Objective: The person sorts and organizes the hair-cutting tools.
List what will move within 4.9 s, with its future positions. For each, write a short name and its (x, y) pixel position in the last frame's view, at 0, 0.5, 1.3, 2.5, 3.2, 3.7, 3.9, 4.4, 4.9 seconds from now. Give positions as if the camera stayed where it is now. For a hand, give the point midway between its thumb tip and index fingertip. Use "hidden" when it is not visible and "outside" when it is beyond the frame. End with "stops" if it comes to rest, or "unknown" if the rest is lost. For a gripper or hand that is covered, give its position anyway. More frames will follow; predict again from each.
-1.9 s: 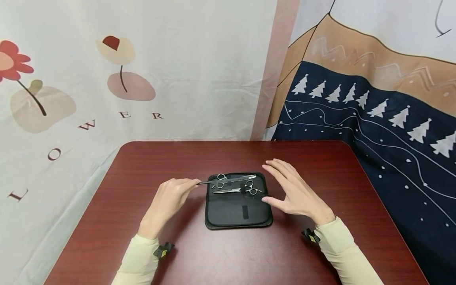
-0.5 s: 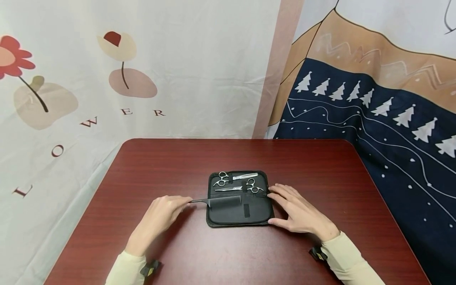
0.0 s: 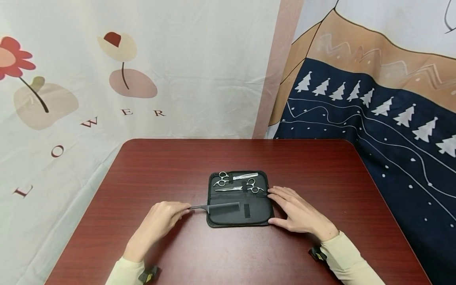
black tail comb: (214, 208) (216, 210) (221, 214) (236, 211) (243, 211) stops
left hand: (184, 211) (185, 215) (190, 219) (206, 210) (215, 210) (217, 209) (217, 209) (219, 212) (218, 195)

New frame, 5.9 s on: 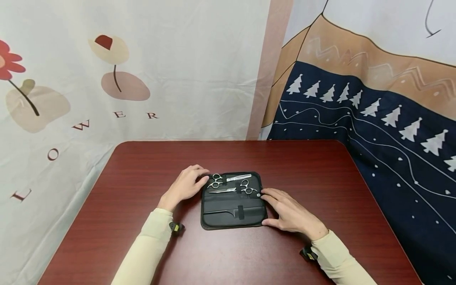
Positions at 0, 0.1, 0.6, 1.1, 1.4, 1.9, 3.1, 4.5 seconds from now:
black zippered tool case: (233, 201) (233, 201) (233, 201) (233, 200) (233, 200) (233, 201) (233, 210) (235, 211)
left hand: (202, 175) (202, 175) (203, 176) (201, 173) (200, 173) (198, 176) (198, 198) (199, 224)

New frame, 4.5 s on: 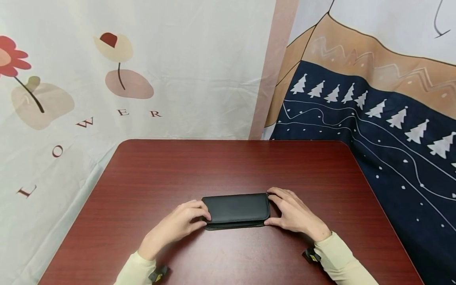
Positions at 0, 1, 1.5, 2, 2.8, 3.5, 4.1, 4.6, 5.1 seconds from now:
left hand: (201, 223) (213, 214) stops
right hand: (261, 211) (261, 211) (261, 211) (261, 210) (262, 196) (262, 199) (263, 200) (265, 201) (269, 204)

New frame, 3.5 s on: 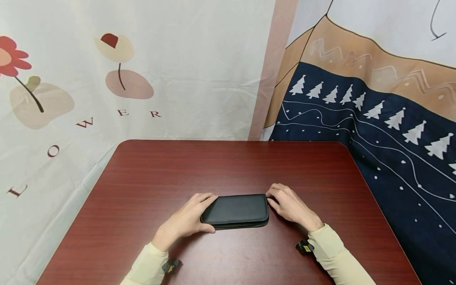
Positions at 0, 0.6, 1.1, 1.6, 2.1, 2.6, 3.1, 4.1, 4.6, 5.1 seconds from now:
right hand: (261, 199) (262, 200) (264, 201) (268, 204) (269, 212) (267, 223) (263, 230) (244, 235) (237, 235) (236, 235)

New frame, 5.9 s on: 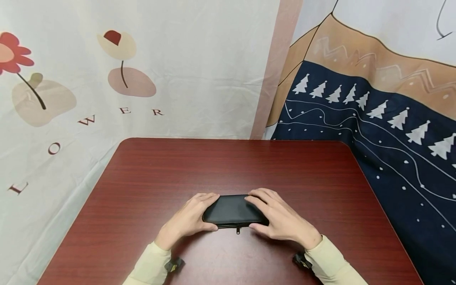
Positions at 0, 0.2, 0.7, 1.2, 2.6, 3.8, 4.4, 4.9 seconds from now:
left hand: (211, 211) (211, 212) (211, 212) (211, 212) (224, 215) (230, 234) stops

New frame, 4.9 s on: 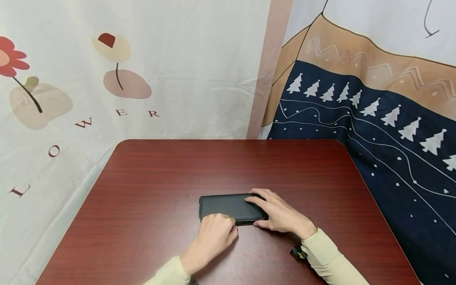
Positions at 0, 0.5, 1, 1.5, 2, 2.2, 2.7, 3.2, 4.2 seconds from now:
left hand: (225, 231) (222, 231) (214, 232) (206, 232) (194, 231) (192, 229) (187, 222) (185, 214) (186, 205)

